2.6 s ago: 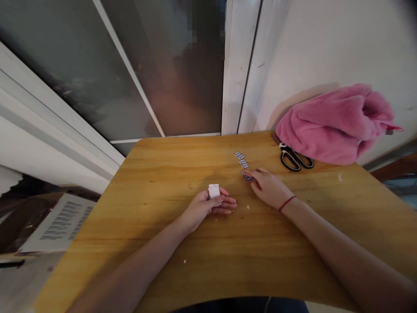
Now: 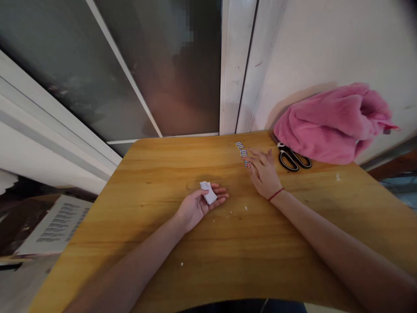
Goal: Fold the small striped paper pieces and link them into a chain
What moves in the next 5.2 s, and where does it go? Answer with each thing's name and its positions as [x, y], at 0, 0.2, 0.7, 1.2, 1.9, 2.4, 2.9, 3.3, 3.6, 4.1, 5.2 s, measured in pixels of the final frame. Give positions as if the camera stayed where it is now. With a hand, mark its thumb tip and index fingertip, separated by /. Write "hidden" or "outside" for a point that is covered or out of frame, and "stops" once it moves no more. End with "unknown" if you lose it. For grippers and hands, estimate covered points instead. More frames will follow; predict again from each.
blue striped paper piece: hidden hidden hidden [216, 183] [236, 167] [234, 161] stops
blue striped paper piece: hidden hidden hidden hidden hidden hidden hidden hidden [221, 190] [242, 157] [228, 151]
left hand: [211, 191]/[218, 186] [214, 191]/[218, 183] [217, 190]/[216, 185] [212, 186]/[216, 182] [214, 187]/[219, 183] [216, 189]/[221, 187] [212, 188]/[217, 181] [218, 192]/[220, 186] [225, 197]/[224, 195] [220, 191]/[220, 192] [217, 189]/[219, 188]
right hand: [250, 165]/[243, 159] [234, 180]/[228, 172] [222, 201]/[211, 192] [224, 193]/[218, 190] [241, 166]/[237, 160] [240, 173]/[234, 169] [250, 166]/[245, 167] [221, 192]/[216, 182] [222, 194]/[225, 191] [243, 156]/[243, 156] [247, 161]/[233, 155]

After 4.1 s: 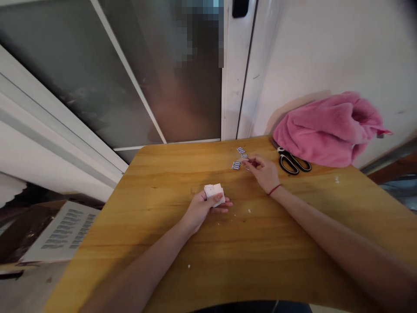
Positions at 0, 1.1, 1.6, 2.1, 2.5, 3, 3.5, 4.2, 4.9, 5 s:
blue striped paper piece: [243, 161] [230, 155] stops
blue striped paper piece: hidden hidden [218, 190] [233, 142] [229, 147] stops
right hand: [244, 160]/[244, 160] [248, 165]/[234, 159] [217, 193]/[220, 192] [232, 142]/[233, 142] [234, 145]/[229, 148] [244, 155]/[234, 153] [248, 144]/[242, 143] [257, 158]/[252, 155] [243, 163]/[238, 160] [236, 166]/[232, 160]

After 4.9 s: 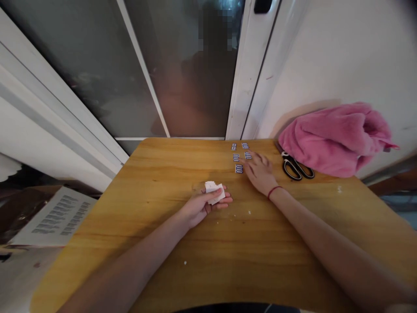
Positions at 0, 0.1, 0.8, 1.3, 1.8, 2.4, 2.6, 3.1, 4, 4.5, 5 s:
stack of small paper pieces: [215, 191] [217, 192] [216, 193] [217, 191] [218, 194] [212, 187] [214, 188] [225, 192] [223, 183] [223, 180] [224, 178]
blue striped paper piece: hidden hidden hidden [223, 186] [226, 164] stops
blue striped paper piece: hidden hidden hidden hidden hidden hidden hidden hidden [221, 174] [223, 163] [225, 155]
left hand: [223, 190]/[226, 188] [224, 191]/[227, 188] [224, 192]/[228, 191] [224, 191]/[227, 190] [227, 194]/[232, 192] [218, 185]/[224, 178] [219, 185]/[225, 177] [219, 188]/[218, 179] [223, 172]/[222, 174] [225, 151]/[224, 152] [225, 158]/[225, 157]
right hand: [248, 165]/[242, 161] [241, 167]/[236, 161] [250, 167]/[240, 170] [223, 190]/[222, 188] [227, 168]/[225, 169] [238, 174]/[231, 171] [230, 191]/[227, 188] [225, 196]/[228, 199] [223, 186]/[222, 187] stops

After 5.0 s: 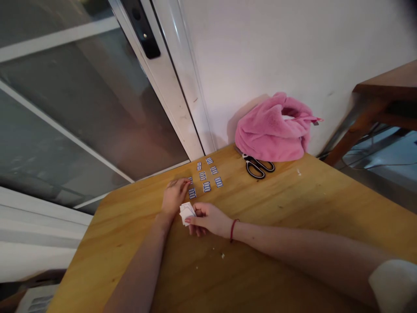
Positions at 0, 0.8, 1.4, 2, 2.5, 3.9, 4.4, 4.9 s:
stack of small paper pieces: [188, 213] [196, 198] [196, 196] [194, 198] [193, 200] [197, 197] stops
blue striped paper piece: hidden hidden [191, 184] [178, 173] [187, 168] [186, 173] stops
left hand: [191, 184]/[191, 182] [195, 195]/[197, 192] [187, 180]/[189, 176] [174, 175]/[176, 176] [192, 181]/[189, 171] [197, 194]/[198, 191] [191, 193]/[193, 191] [186, 189]/[190, 186]
right hand: [185, 221]/[189, 220] [192, 205]/[195, 204] [192, 203]/[195, 204] [192, 205]/[195, 205] [190, 207]/[194, 208] [193, 205]/[197, 203] [194, 203]/[194, 203] [195, 200]/[196, 202]

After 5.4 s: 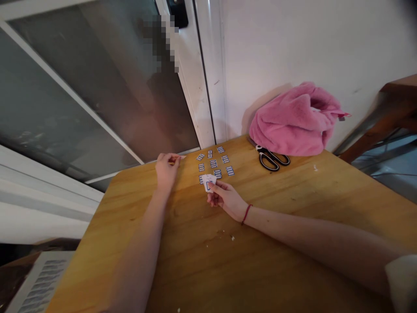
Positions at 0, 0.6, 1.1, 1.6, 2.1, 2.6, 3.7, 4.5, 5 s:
blue striped paper piece: [182, 157] [189, 159] stops
blue striped paper piece: hidden hidden hidden hidden [210, 183] [209, 179] [198, 170] [186, 171] [187, 170]
left hand: [179, 158]/[180, 158] [193, 167]/[189, 160] [210, 185]/[209, 179] [207, 181]/[206, 181] [208, 180]/[209, 183] [206, 176]/[209, 180] [198, 171]/[194, 170] [187, 167]/[188, 168] [189, 169]/[188, 164]

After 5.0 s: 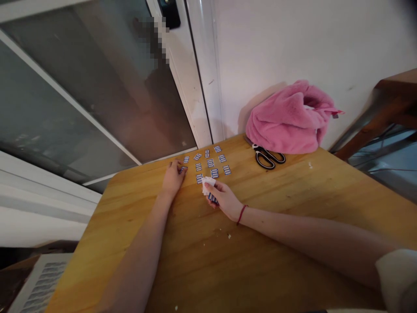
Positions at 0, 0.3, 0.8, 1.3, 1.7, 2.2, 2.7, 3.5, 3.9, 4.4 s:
left hand: [186, 169]/[184, 164] [183, 171]/[186, 167] [186, 169]/[187, 160] [214, 184]/[208, 189] [212, 189]/[208, 196] [187, 178]/[187, 180] [197, 169]/[196, 170] [176, 158]/[178, 159] [178, 169]/[180, 163] [186, 160]/[188, 156]

